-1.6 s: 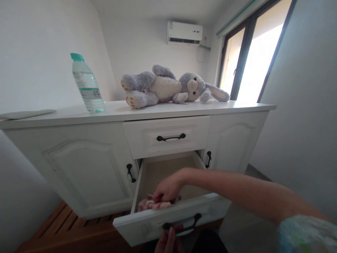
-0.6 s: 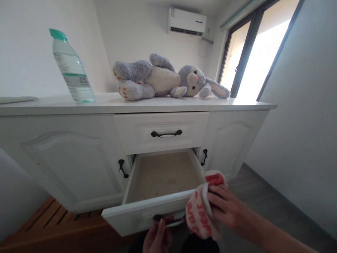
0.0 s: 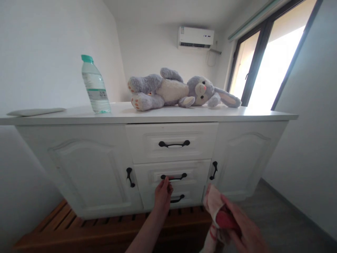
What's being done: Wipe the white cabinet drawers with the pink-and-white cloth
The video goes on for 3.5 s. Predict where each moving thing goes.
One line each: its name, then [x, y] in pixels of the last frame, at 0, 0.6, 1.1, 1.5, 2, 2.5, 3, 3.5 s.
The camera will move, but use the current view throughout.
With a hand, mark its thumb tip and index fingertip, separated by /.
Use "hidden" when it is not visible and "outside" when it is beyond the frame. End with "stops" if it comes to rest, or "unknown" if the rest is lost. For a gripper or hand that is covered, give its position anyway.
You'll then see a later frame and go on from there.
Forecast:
pink-and-white cloth: [217, 213] [134, 171] [197, 166] [200, 183] [149, 189] [152, 175] [191, 172] [174, 187]
left hand: [169, 177]/[171, 178] [129, 182]/[125, 175] [198, 175]/[195, 166] unknown
right hand: [230, 222]/[222, 200] [130, 181]/[129, 177] [198, 169]/[194, 164] [198, 187]/[195, 186] [145, 191]/[145, 190] [151, 181]/[149, 177] [194, 174]/[190, 170] [178, 189]/[173, 183]

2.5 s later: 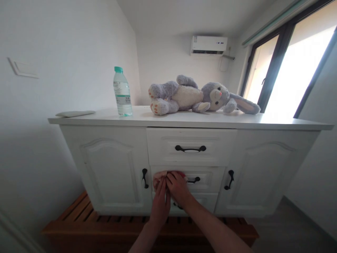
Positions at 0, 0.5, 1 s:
pink-and-white cloth: [166, 179] [205, 180] [186, 194]
left hand: [166, 192]/[164, 179] [207, 190]/[209, 176] [185, 202]/[190, 190]
right hand: [165, 184]/[163, 180] [209, 182]/[203, 177] [191, 196]/[185, 189]

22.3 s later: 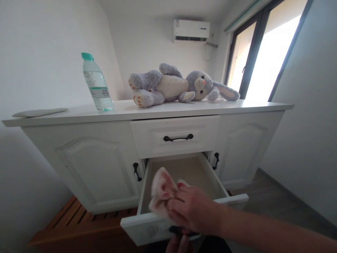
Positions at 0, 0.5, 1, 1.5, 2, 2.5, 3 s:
pink-and-white cloth: [165, 191] [201, 193] [190, 207] [246, 189] [182, 166] [160, 163] [205, 162]
white drawer with black handle: hidden hidden hidden [179, 176] [178, 167] stops
right hand: [171, 215]/[171, 212] [187, 212]/[181, 197] [198, 222]/[199, 224] [250, 197]/[249, 191] [183, 181]/[176, 173] [162, 169]/[158, 164] [206, 169]/[202, 163]

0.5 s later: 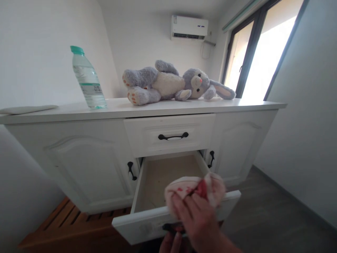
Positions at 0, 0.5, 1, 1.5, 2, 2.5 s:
pink-and-white cloth: [194, 191] [183, 205] [239, 186] [176, 164] [154, 161] [200, 160]
white drawer with black handle: hidden hidden [174, 175] [173, 165] stops
right hand: [179, 210]/[173, 196] [190, 220]/[191, 222] [242, 194]/[241, 188] [177, 179]/[170, 171] [156, 168]/[152, 162] [200, 167]/[197, 161]

